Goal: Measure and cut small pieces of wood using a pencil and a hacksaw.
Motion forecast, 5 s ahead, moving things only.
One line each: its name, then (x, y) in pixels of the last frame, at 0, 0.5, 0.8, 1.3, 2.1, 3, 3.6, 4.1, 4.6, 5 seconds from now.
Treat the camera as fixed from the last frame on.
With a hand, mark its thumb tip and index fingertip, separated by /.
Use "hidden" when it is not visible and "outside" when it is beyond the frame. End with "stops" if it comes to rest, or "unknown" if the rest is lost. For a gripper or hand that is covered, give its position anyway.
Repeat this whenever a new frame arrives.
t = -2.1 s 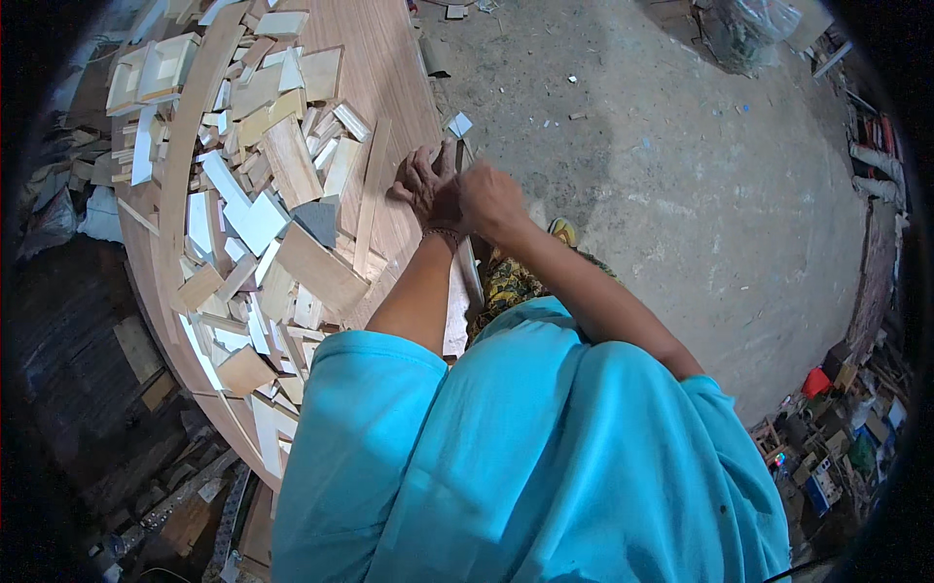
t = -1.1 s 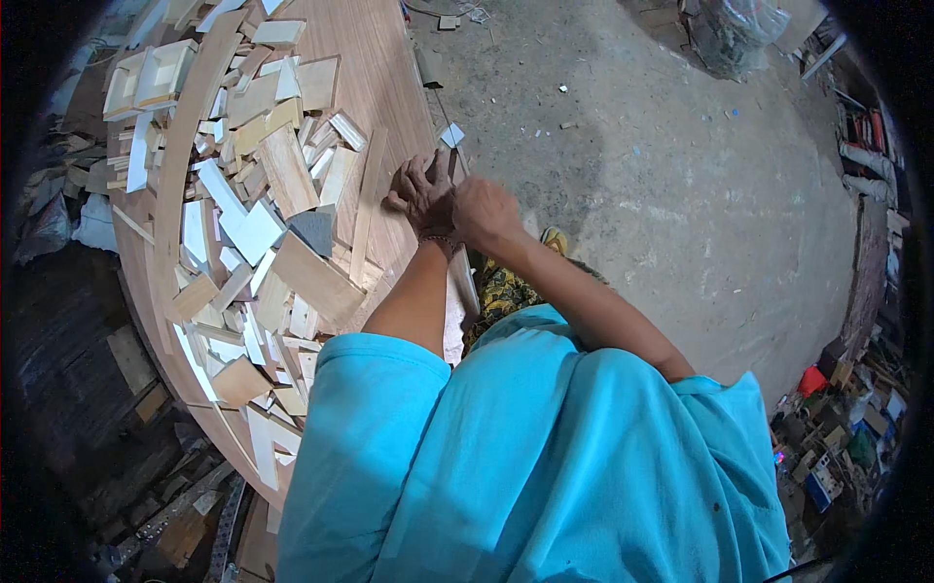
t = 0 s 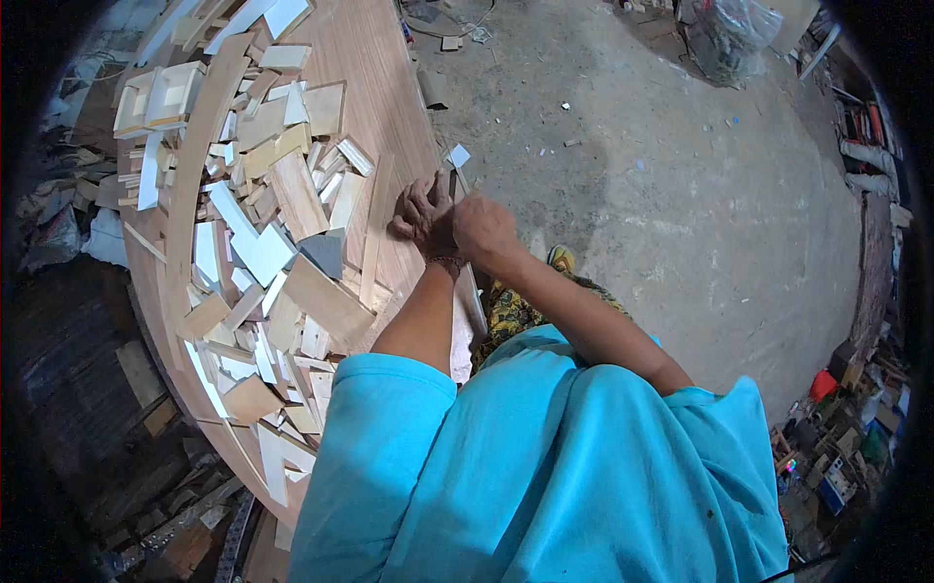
hacksaw blade: (458, 171) (450, 159) (452, 153) (446, 157) (451, 163) (455, 157) (457, 147) (456, 163) stops
small square plywood piece: (448, 189) (449, 197) (451, 190) (448, 193) (467, 218) (473, 218) (483, 231) stops
right hand: (462, 220)/(467, 218) (469, 225)/(475, 224) (464, 214)/(472, 209) (466, 215)/(473, 211) (468, 210)/(477, 203) (479, 205)/(487, 203) (470, 183)/(479, 185) (459, 188)/(465, 187) (464, 192)/(471, 190) (467, 198)/(475, 199)

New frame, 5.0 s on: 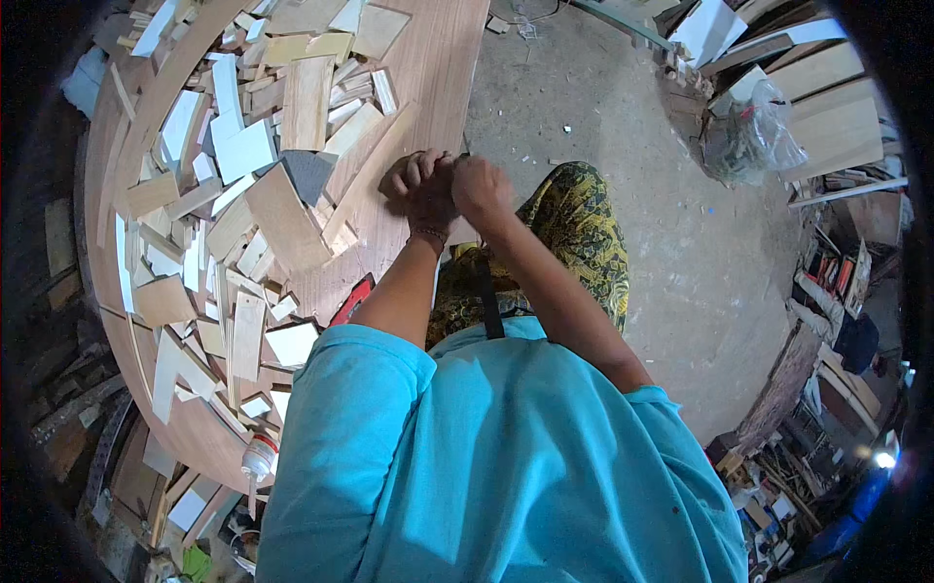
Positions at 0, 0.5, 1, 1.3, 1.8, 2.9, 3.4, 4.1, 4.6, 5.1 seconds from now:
hacksaw blade: (467, 144) (467, 147) (466, 150) (470, 148) (470, 144) (459, 159) (468, 143) (459, 168) (468, 145) (477, 156)
small square plywood piece: (461, 222) (467, 222) (461, 225) (463, 222) (463, 224) (451, 209) (464, 219) (446, 204) (449, 207) (452, 208)
right hand: (462, 182)/(467, 185) (463, 175)/(468, 184) (462, 190)/(467, 192) (469, 187)/(471, 189) (467, 183)/(470, 186) (462, 194)/(465, 197) (461, 176)/(465, 181) (469, 214)/(471, 219) (465, 197)/(469, 200) (476, 229)/(485, 228)

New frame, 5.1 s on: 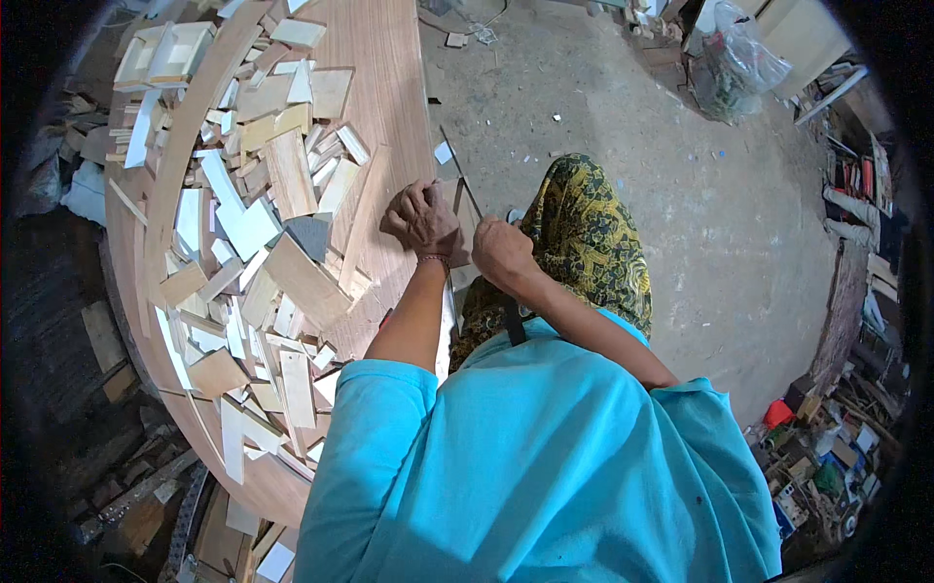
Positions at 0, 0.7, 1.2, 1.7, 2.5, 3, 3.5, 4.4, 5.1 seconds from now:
hacksaw blade: (461, 172) (460, 174) (434, 132) (424, 136) (404, 142) (394, 134) (401, 159) (446, 164) (456, 178)
small square plywood piece: (455, 226) (439, 214) (436, 198) (419, 204) (420, 211) (397, 191) (386, 195) (426, 205) (445, 227)
dark pencil: hidden (403, 193) (391, 182) (374, 195) (374, 209) (358, 204) (350, 205) (391, 194) hidden
left hand: (443, 201)/(433, 187) (419, 188)/(399, 180) (408, 173)/(403, 165) (392, 179)/(380, 196) (378, 178)/(372, 189) (379, 179)/(371, 186) (376, 200)/(363, 202) (414, 186)/(401, 189) (437, 203)/(419, 180)
right hand: (479, 240)/(488, 236) (482, 226)/(488, 226) (477, 209)/(489, 211) (474, 204)/(484, 211) (460, 207)/(470, 207) (463, 203)/(471, 204) (464, 225)/(470, 223) (482, 229)/(493, 231) (477, 230)/(486, 232)

